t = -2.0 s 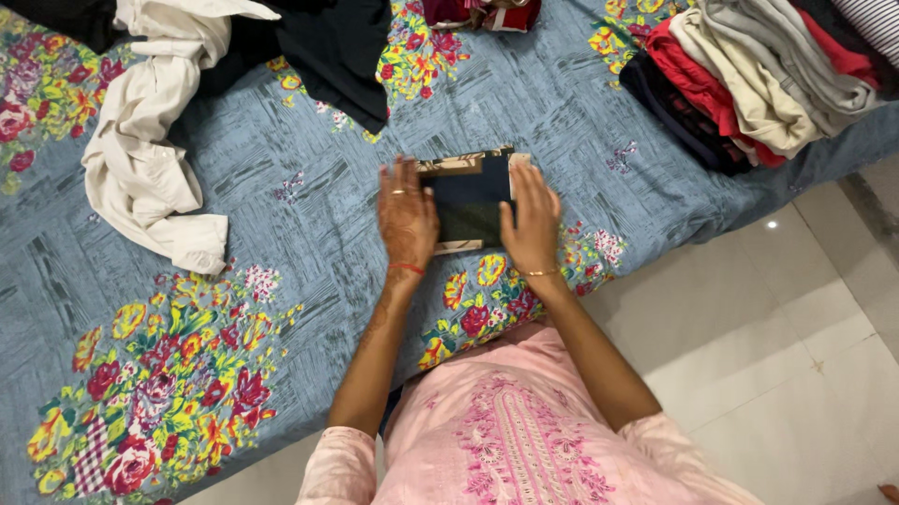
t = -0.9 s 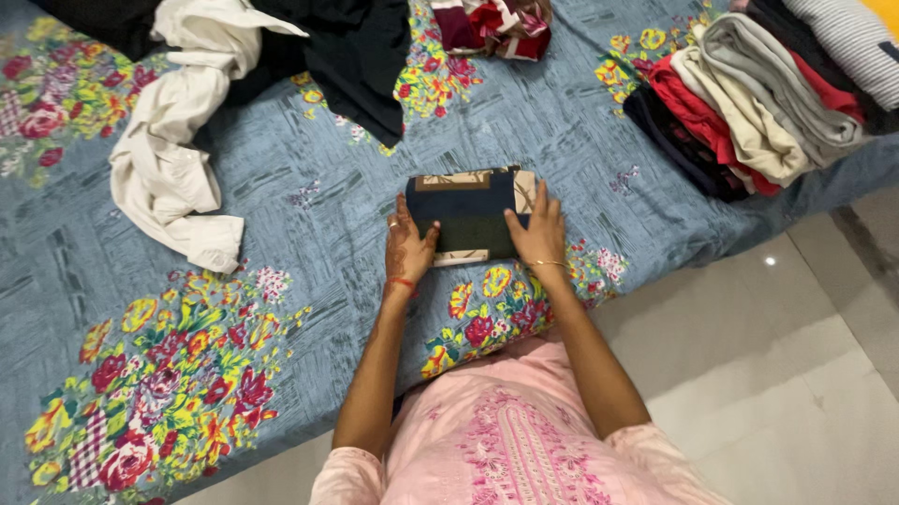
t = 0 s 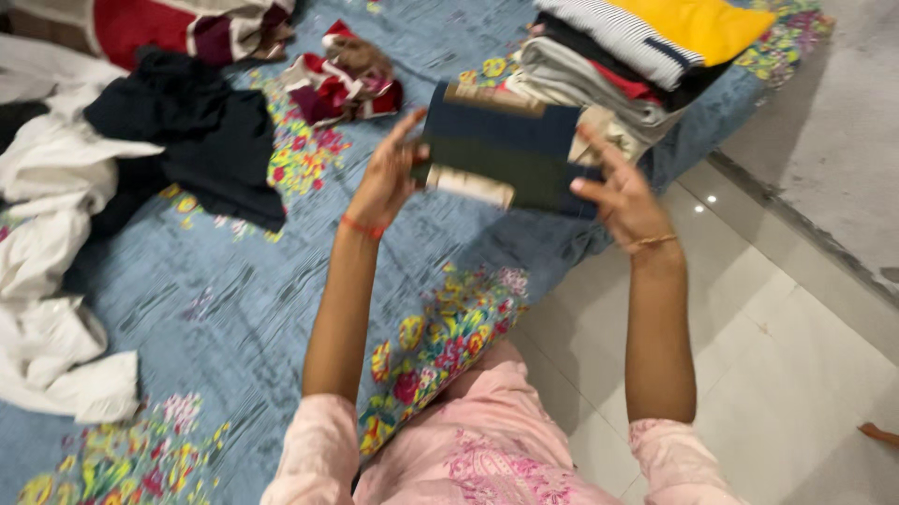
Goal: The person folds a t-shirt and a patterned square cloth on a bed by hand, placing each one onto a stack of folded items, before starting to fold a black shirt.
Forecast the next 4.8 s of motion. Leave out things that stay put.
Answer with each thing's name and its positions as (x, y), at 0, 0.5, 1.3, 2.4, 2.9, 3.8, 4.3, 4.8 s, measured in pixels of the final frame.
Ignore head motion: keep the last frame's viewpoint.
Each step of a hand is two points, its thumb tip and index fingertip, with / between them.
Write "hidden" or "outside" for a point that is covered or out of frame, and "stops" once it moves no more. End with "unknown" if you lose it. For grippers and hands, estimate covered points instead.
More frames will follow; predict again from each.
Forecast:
navy and green folded cloth with beige patches: (508, 149) outside outside stops
red, purple and brown patterned cloth: (344, 80) (344, 80) (344, 80) (382, 184) (376, 224) (270, 165) (314, 220) (312, 223)
left hand: (421, 147)/(424, 107) (565, 2)/outside (413, 111)/(402, 68) (369, 259)/(356, 238) (249, 339)/(241, 326) (109, 348)/(94, 318) (196, 424)/(157, 428) (156, 413)/(165, 405)
right hand: (575, 191)/(580, 128) (672, 55)/(707, 14) (431, 95)/(425, 83) (444, 174)/(435, 154) (516, 165)/(509, 150) (502, 139)/(485, 106) (521, 208)/(522, 180) (518, 190)/(526, 176)

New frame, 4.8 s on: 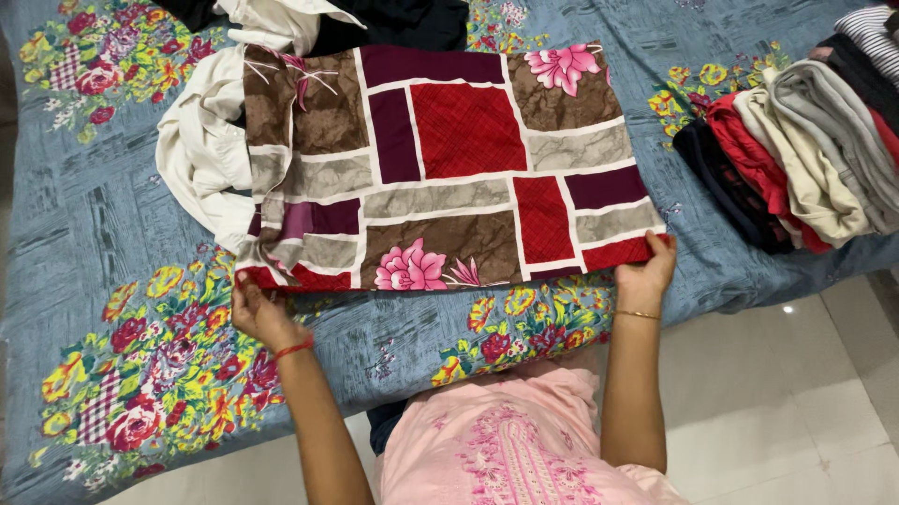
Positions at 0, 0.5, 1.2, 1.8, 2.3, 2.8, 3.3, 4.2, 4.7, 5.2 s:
red, purple and brown patterned cloth: (447, 171) (450, 154) (464, 157) (488, 201) (509, 229) (518, 230) (526, 218) (526, 217) (524, 221) (578, 192)
left hand: (249, 272)/(257, 269) (476, 208)/(472, 193) (482, 244)/(488, 220) (469, 169)/(469, 144) (450, 169)/(435, 148) (505, 91)/(488, 95) (482, 156)/(468, 136) (501, 135)/(505, 126) (507, 133)/(515, 126) (459, 70)/(457, 53)
right hand: (649, 231)/(665, 221) (494, 210)/(496, 198) (493, 230)/(496, 214) (528, 329)/(522, 324) (635, 320)/(626, 318) (650, 316)/(638, 312) (652, 311)/(640, 304) (653, 314)/(642, 305) (652, 314)/(643, 304) (761, 259)/(768, 244)

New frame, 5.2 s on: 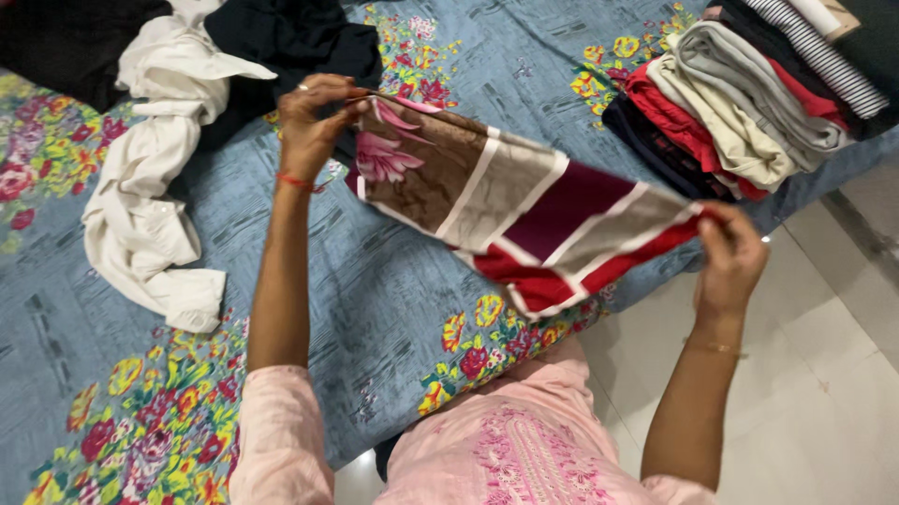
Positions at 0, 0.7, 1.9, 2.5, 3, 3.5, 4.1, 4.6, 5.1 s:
red, purple and brown patterned cloth: (513, 203) (450, 231) (405, 260) (404, 265) (408, 264) (406, 257) stops
left hand: (367, 107)/(360, 91) (177, 260)/(157, 242) (286, 397)/(292, 382) (330, 215)/(309, 192) (328, 209)/(298, 190) (329, 211)/(300, 192) (301, 210)/(264, 198) (360, 288)/(333, 263) (303, 301)/(252, 291)
right hand: (703, 224)/(707, 209) (706, 159)/(693, 144) (571, 298)/(557, 290) (496, 151)/(488, 134) (491, 155)/(484, 149) (510, 122)/(509, 117) (481, 184)/(504, 153) (442, 253)/(455, 217) (494, 224)/(524, 194)

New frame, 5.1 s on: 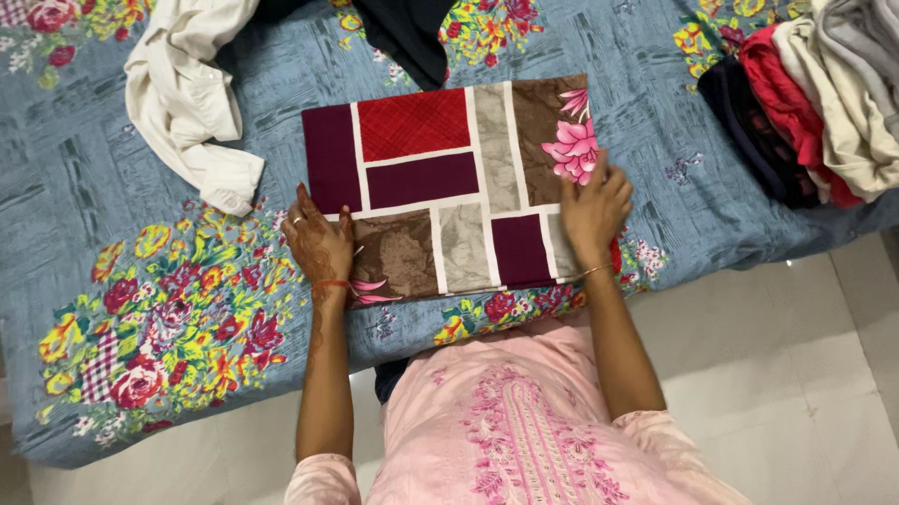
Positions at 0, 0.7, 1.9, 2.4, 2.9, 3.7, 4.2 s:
red, purple and brown patterned cloth: (457, 189) (461, 187) (457, 189) (454, 182) (469, 158) (468, 170) (471, 183)
left hand: (346, 210)/(296, 187) (306, 173)/(307, 153) (328, 193)/(308, 170) (318, 154)/(310, 149) (462, 179)/(446, 140) (361, 243)/(351, 195) (297, 195)/(284, 179)
right hand: (564, 175)/(605, 150) (607, 141)/(599, 123) (594, 148)/(597, 123) (584, 119)/(583, 111) (487, 161)/(498, 122) (596, 220)/(586, 178) (669, 140)/(676, 132)

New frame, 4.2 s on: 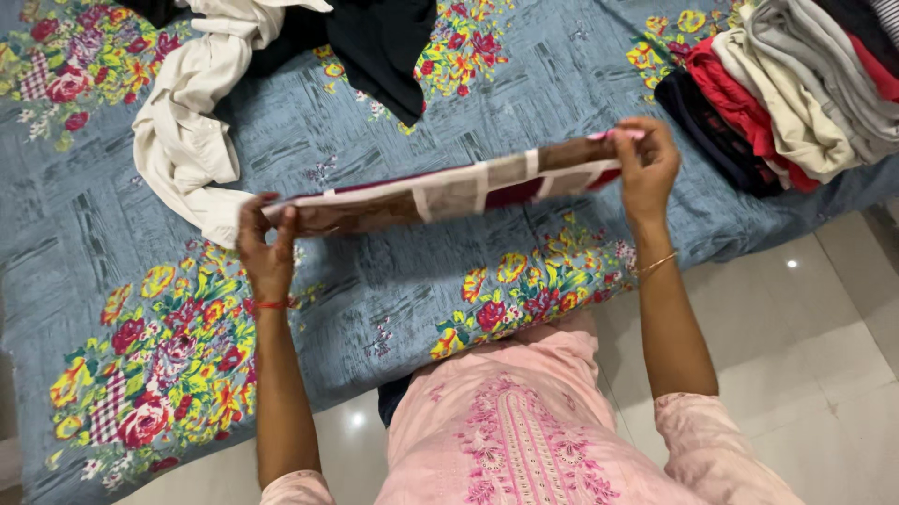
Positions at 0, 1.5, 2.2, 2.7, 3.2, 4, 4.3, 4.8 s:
red, purple and brown patterned cloth: (447, 185) (505, 186) (501, 187) (510, 186) (510, 186) (507, 200) (506, 197) (702, 73)
left hand: (291, 209)/(279, 197) (570, 177)/(554, 130) (569, 167)/(548, 126) (515, 185)/(504, 149) (518, 187)/(497, 154) (452, 221)/(440, 185) (456, 216)/(445, 177) (571, 77)/(585, 16)
right hand: (615, 134)/(621, 127) (506, 203)/(481, 193) (521, 242)/(500, 242) (513, 160)/(519, 127) (517, 165)/(531, 131) (551, 190)/(560, 148) (565, 206)/(566, 156) (749, 159)/(824, 68)

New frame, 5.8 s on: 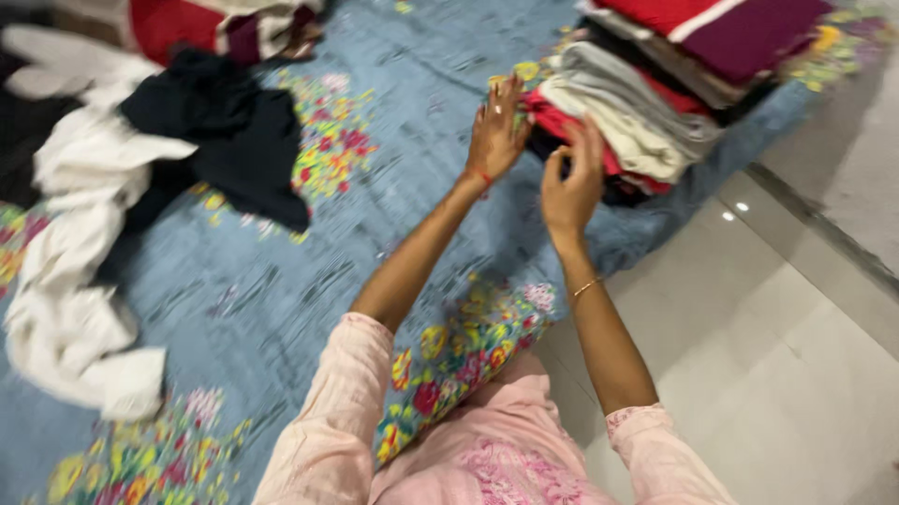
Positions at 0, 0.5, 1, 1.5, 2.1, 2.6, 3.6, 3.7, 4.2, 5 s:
black shirt: (225, 129) (225, 129) (223, 117) (291, 188) (323, 230) (350, 222) (357, 210) (369, 206) (386, 223) (384, 265)
off-white long-sleeved shirt: (73, 238) (73, 238) (73, 238) (73, 238) (73, 238) (118, 272) (71, 292) stops
left hand: (530, 117)/(513, 78) (343, 205)/(309, 178) (313, 224)/(273, 203) (306, 240)/(299, 205) (412, 278)/(403, 260) (288, 249)/(252, 223) (262, 221)/(218, 204) (312, 230)/(279, 200) (384, 315)/(378, 299) (322, 266)/(314, 250)
right hand: (560, 154)/(570, 124) (364, 218)/(359, 189) (319, 209)/(310, 197) (458, 310)/(455, 317) (416, 250)/(402, 223) (473, 223)/(469, 218) (428, 178)/(422, 169) (446, 174)/(439, 165) (471, 182)/(449, 177) (455, 191)/(456, 167)

